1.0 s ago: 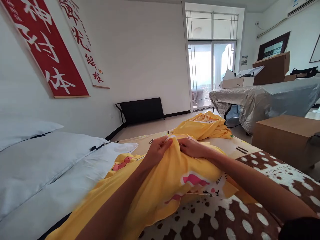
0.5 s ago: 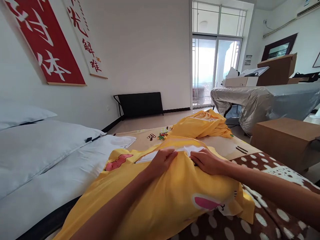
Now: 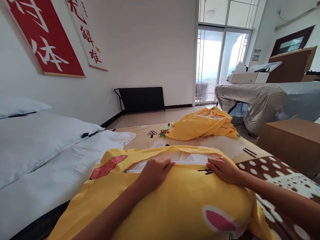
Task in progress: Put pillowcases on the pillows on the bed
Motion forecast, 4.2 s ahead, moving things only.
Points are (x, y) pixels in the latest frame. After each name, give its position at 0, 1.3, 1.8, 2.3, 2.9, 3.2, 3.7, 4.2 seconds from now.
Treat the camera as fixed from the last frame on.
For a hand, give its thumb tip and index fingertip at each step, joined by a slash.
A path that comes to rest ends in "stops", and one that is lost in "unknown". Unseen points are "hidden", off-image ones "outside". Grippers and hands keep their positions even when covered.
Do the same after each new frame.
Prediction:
pillow in yellow bunny pillowcase: (162, 193) (148, 136) (154, 157) (148, 180) (153, 202) (143, 179) (137, 191) (149, 182)
left hand: (173, 163)/(163, 172) (111, 152)/(102, 168) (131, 207)/(130, 214) unknown
right hand: (208, 163)/(215, 169) (219, 132)/(226, 140) (228, 177)/(228, 181) (249, 124)/(239, 123) (301, 96)/(271, 100) (261, 116)/(250, 118) (229, 126)/(231, 126) (255, 112)/(244, 115)

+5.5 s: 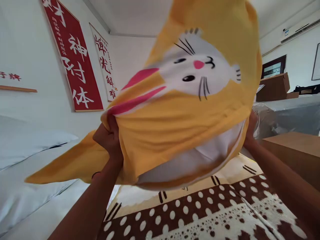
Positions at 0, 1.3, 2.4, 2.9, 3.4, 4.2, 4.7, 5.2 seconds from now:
pillow in yellow bunny pillowcase: (180, 113) (173, 159) (154, 167) (143, 156) (184, 188) (184, 181) (185, 181) (187, 184)
left hand: (116, 121)/(111, 139) (138, 136)/(135, 146) (98, 135)/(97, 141) (84, 147)/(89, 162) unknown
right hand: (233, 103)/(242, 109) (211, 151)/(207, 126) (198, 168)/(197, 151) (173, 127)/(184, 126) (146, 170)/(151, 157) (154, 165)/(157, 164) (153, 166)/(155, 167) (143, 164)/(144, 168)

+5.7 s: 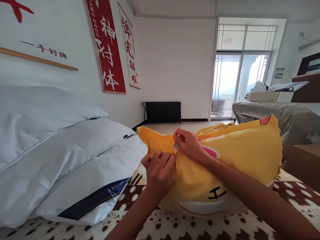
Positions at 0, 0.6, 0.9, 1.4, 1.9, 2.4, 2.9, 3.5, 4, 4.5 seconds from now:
pillow in yellow bunny pillowcase: (218, 167) (218, 172) (219, 172) (215, 170) (215, 166) (215, 165) (213, 163) (212, 164) (218, 165) (216, 166)
left hand: (171, 156)/(175, 160) (172, 170)/(178, 165) (171, 168)/(162, 155) (158, 150)/(157, 150) (160, 153)/(160, 148) (159, 152)/(160, 154) (158, 148)/(157, 157) (163, 163)/(157, 153) (151, 149)/(153, 157) (156, 149)/(154, 146)
right hand: (175, 137)/(174, 141) (183, 147)/(180, 146) (179, 147)/(180, 148) (174, 144)/(174, 143) (172, 142)/(174, 147) (173, 148)/(173, 147) (174, 134)/(175, 140) (176, 139)/(180, 145) (171, 146)/(168, 143) (165, 147)/(165, 144)

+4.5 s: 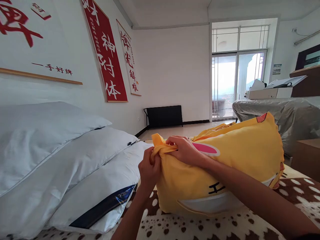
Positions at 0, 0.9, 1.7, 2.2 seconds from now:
pillow in yellow bunny pillowcase: (218, 167) (212, 162) (210, 165) (212, 166)
left hand: (159, 154)/(157, 151) (152, 156)/(151, 165) (151, 145)/(147, 149) (161, 154)/(152, 164)
right hand: (168, 151)/(167, 149) (169, 144)/(165, 141) (163, 153)/(164, 151) (167, 151)/(168, 152)

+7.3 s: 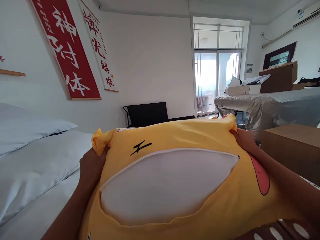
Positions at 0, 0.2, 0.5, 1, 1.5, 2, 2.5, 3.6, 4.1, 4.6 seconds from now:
pillow in yellow bunny pillowcase: (178, 180) (180, 183) (188, 186) (188, 186) (188, 185) (189, 189) (193, 188) (179, 164) (177, 161) (182, 171)
left hand: (112, 147)/(107, 156) (121, 155)/(117, 154) (161, 169)/(164, 167) (152, 178)/(146, 187) (158, 158)/(152, 165) (161, 167)/(161, 172) (156, 168)/(154, 170) (166, 172)/(162, 179) (155, 197)/(147, 210) (117, 168)/(113, 154)
right hand: (229, 131)/(232, 137) (224, 140)/(227, 143) (196, 159)/(193, 157) (200, 175)/(196, 169) (184, 163)/(195, 170) (205, 151)/(211, 156) (209, 147)/(210, 150) (211, 168)/(215, 172) (242, 131)/(238, 116) (251, 133)/(249, 132)

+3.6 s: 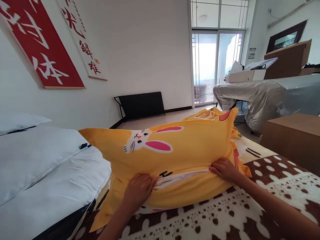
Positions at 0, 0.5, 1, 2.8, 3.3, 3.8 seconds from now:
pillow in yellow bunny pillowcase: (173, 163) (166, 169) (172, 185) (158, 153) (184, 102) (159, 159)
left hand: (156, 176)/(150, 184) (135, 221)/(124, 238) (65, 192)/(63, 166) unknown
right hand: (210, 167)/(214, 170) (254, 124)/(250, 104) (263, 126)/(261, 125) (301, 84)/(294, 97) unknown

